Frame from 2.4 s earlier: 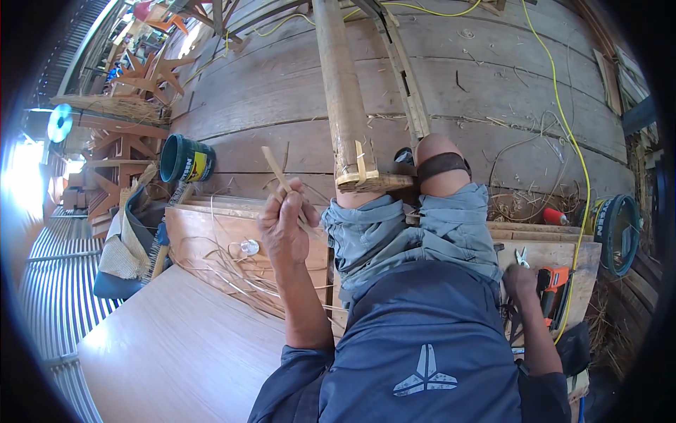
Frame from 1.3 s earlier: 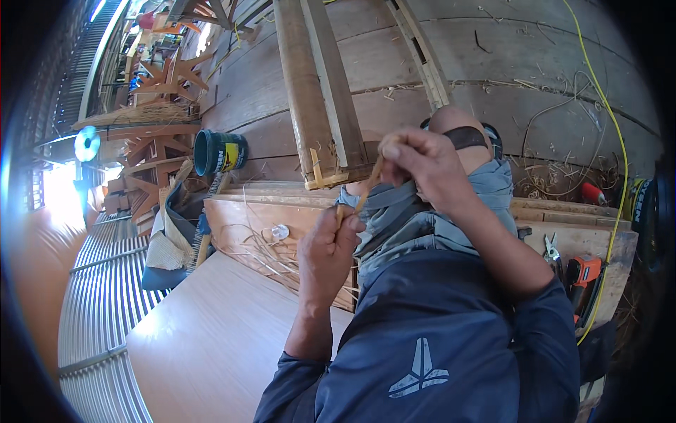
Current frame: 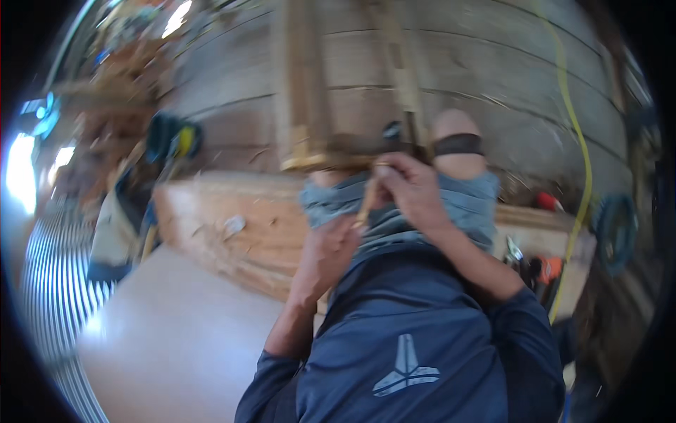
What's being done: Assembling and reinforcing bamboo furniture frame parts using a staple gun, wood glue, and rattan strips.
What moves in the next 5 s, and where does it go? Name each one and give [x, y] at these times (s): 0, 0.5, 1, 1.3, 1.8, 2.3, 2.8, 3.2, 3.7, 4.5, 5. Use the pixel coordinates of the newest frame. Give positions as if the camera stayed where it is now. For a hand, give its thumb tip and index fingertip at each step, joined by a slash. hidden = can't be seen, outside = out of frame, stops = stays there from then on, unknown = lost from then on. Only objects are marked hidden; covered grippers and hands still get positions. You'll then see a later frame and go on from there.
orange pneumatic staple gun: [547, 277] [547, 277] [547, 277] [547, 277] [542, 284] [571, 264] [567, 269] stops
thin rattan strip: [365, 203] [425, 202] [448, 179] [443, 164] [441, 172] [452, 200] [457, 191] [472, 186] [472, 192] [471, 185] [463, 186]
left hand: [359, 229]/[359, 221] [402, 223]/[397, 224] [436, 195]/[441, 196] [432, 171]/[435, 178] [432, 178]/[435, 186] [441, 208]/[444, 209] [445, 199]/[443, 207] [452, 201]/[452, 207] [451, 202]/[450, 210] [453, 193]/[450, 200] [451, 191]/[448, 198]
right hand: [383, 166]/[375, 168] [457, 174]/[447, 180] [543, 240]/[538, 235] [512, 274]/[514, 273] [529, 287]/[542, 286] [558, 267]/[569, 269] [481, 292]/[492, 293] [477, 307]/[489, 306] [476, 324]/[480, 325] [511, 326]/[504, 336] [518, 324]/[514, 333]

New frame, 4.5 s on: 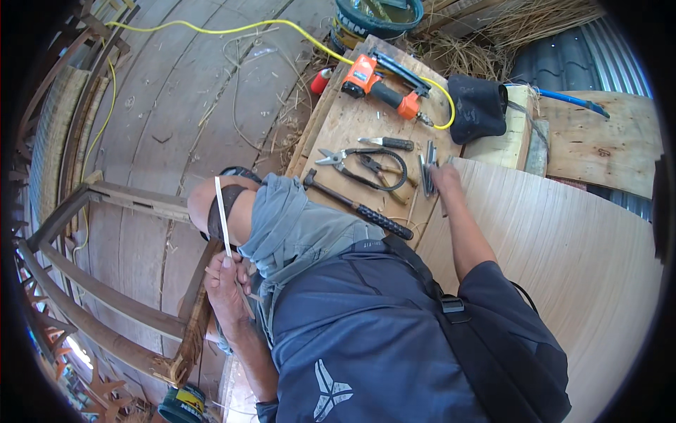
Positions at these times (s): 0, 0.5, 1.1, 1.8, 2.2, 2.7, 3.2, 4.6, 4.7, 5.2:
thin rattan strip: [225, 233] [225, 240] [236, 228] [241, 286] [241, 288] [248, 298] [223, 287] [224, 300] [223, 298] [188, 347]
wooden-handled knife: [444, 201] [448, 195] [332, 210] [264, 287] [270, 288] [272, 298] [239, 300] [264, 240] [239, 265] [174, 305]
left hand: [225, 258]/[235, 258] [224, 259]/[234, 258] [240, 264]/[247, 258] [256, 319]/[259, 315] [256, 320]/[257, 317] [264, 338]/[264, 335] [244, 330]/[247, 325] [243, 332]/[256, 327] [241, 331]/[255, 327] [223, 389]/[213, 383]
right hand: [432, 164]/[442, 172] [432, 156]/[443, 160] [309, 193]/[303, 190] [232, 291]/[233, 283] [238, 293]/[237, 289] [246, 299]/[243, 299] [243, 311]/[236, 296] [225, 230]/[224, 225] [207, 262]/[208, 257] [178, 329]/[179, 325]

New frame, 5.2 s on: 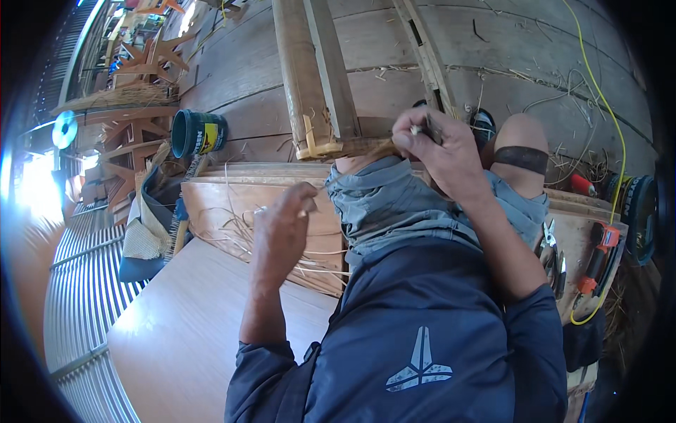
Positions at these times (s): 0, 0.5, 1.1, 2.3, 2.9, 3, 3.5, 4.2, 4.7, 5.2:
orange pneumatic staple gun: [599, 259] [599, 259] [599, 259] [599, 259] [599, 259] [600, 258] [606, 248] [566, 167] [480, 147] hidden
thin rattan strip: [372, 157] [332, 144] [280, 195] [363, 187] [375, 157] [367, 158] [325, 160] [319, 142] [325, 146] [326, 144]
flat rattan strip: hidden hidden [295, 231] [357, 209] [314, 190] [288, 204] [277, 185] [277, 140] stops
wooden-handled knife: [431, 131] [399, 120] [412, 198] [413, 162] [540, 244] hidden hidden hidden hidden hidden
left hand: [307, 207]/[311, 191] [272, 167]/[266, 162] [292, 200]/[295, 192] [316, 198]/[320, 183] [373, 190]/[377, 196] [363, 186]/[366, 197] [327, 185]/[327, 180] [316, 168]/[319, 176] [320, 168]/[325, 172] [321, 167]/[325, 170]
right hand: [397, 140]/[397, 138] [368, 124]/[371, 120] [389, 178]/[387, 178] [397, 176]/[399, 173] [562, 233]/[567, 233] [586, 251]/[593, 248] [597, 257]/[611, 252] [577, 184]/[553, 175] [466, 169]/[450, 173] unknown

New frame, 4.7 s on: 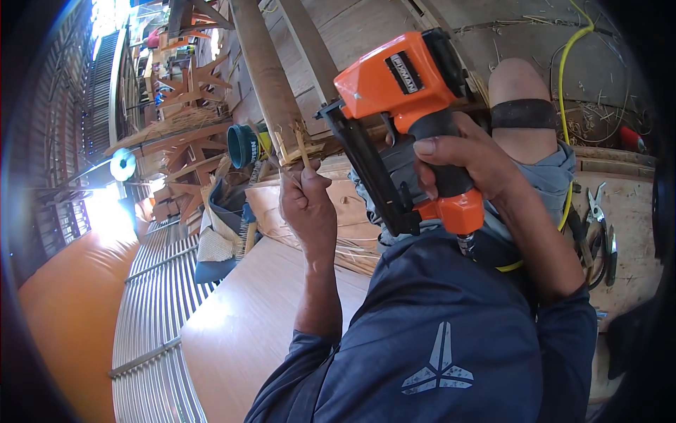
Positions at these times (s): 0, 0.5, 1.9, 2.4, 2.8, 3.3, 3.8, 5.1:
orange pneumatic staple gun: [407, 122] hidden [379, 137] [440, 112] [462, 110] [469, 104] [462, 117] [470, 134]
thin rattan strip: [303, 151] [303, 150] [305, 155] [341, 155] [367, 155] [338, 154] [324, 145] [293, 164]
flat rattan strip: [269, 153] [268, 153] [270, 148] [304, 168] [326, 182] [301, 177] [280, 177] [248, 192]
left hand: [305, 170]/[315, 171] [306, 168]/[314, 170] [307, 167]/[315, 170] [322, 166]/[325, 178] [341, 171]/[322, 158] [334, 176]/[323, 159] [303, 166]/[309, 156] [284, 176]/[289, 159]

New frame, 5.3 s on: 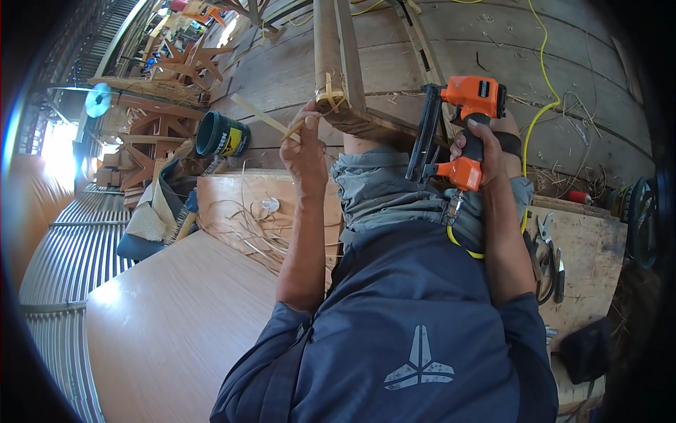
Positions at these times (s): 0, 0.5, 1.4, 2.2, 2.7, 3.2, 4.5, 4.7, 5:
orange pneumatic staple gun: [463, 129] [458, 134] [447, 129] [569, 224] [562, 245] [580, 274] [559, 219] stops
wooden furniture frame: [368, 63] [368, 63] [364, 78] [364, 46] [395, 31] [386, 30] [388, 42] [385, 33] [387, 38]
thin rattan strip: [308, 119] [306, 106] [310, 94] [354, 83] hidden hidden [412, 75] [442, 129] [431, 138]
flat rattan strip: [266, 118] [261, 98] [276, 79] [312, 63] [296, 71] [292, 93] [404, 45] [405, 50] [415, 89]
left hand: [311, 116]/[314, 112] [301, 105]/[308, 101] [314, 90]/[319, 89] [350, 78]/[354, 77] [356, 80]/[362, 74] [356, 92]/[356, 83] [396, 87]/[386, 72] [395, 83]/[382, 70] [395, 97]/[385, 77]
right hand: [472, 123]/[463, 125] [471, 123]/[464, 125] [471, 126]/[463, 127] [562, 238]/[581, 226] [547, 255]/[568, 252] [565, 276]/[584, 281] [414, 78]/[413, 66] [417, 75]/[411, 64] [426, 75]/[415, 65]

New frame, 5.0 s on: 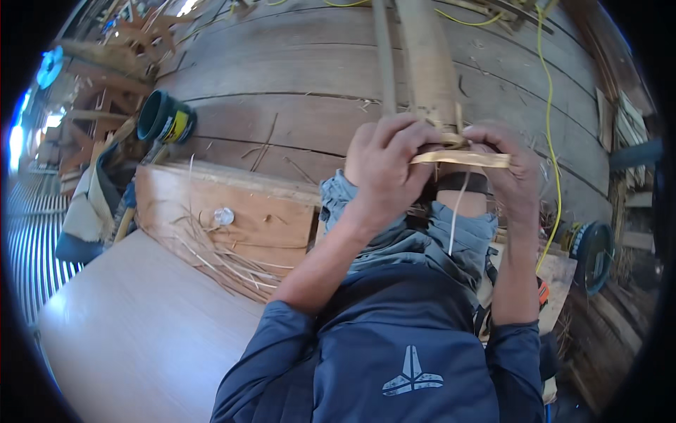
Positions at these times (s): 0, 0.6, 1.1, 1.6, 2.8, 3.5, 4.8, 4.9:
orange pneumatic staple gun: [543, 294] [543, 294] [543, 294] [543, 294] [543, 294] [543, 294] [596, 312] [614, 292]
wooden furniture frame: [423, 69] [449, 112] [441, 125] [453, 122] [435, 124] [477, 58] [456, 61] [453, 58]
thin rattan strip: [457, 209] [428, 167] [434, 138] [443, 137] [449, 128] [491, 123] [513, 138] [514, 137]
flat rattan strip: [461, 159] [458, 194] [415, 126] [413, 119] [485, 75] [533, 84] [555, 103] [553, 101]
left hand: [430, 155]/[433, 135] [449, 174]/[432, 132] [425, 137]/[416, 124] [431, 129]/[426, 123] [453, 93]/[456, 77] [500, 98]/[507, 92] [515, 108]/[510, 104] [519, 108]/[509, 105]
right hand: [478, 149]/[471, 133] [464, 141]/[457, 129] [460, 144]/[457, 129] [463, 148]/[473, 153] [467, 153]/[465, 139] [538, 213]/[544, 203] [611, 330]/[596, 299] [628, 324]/[611, 282]

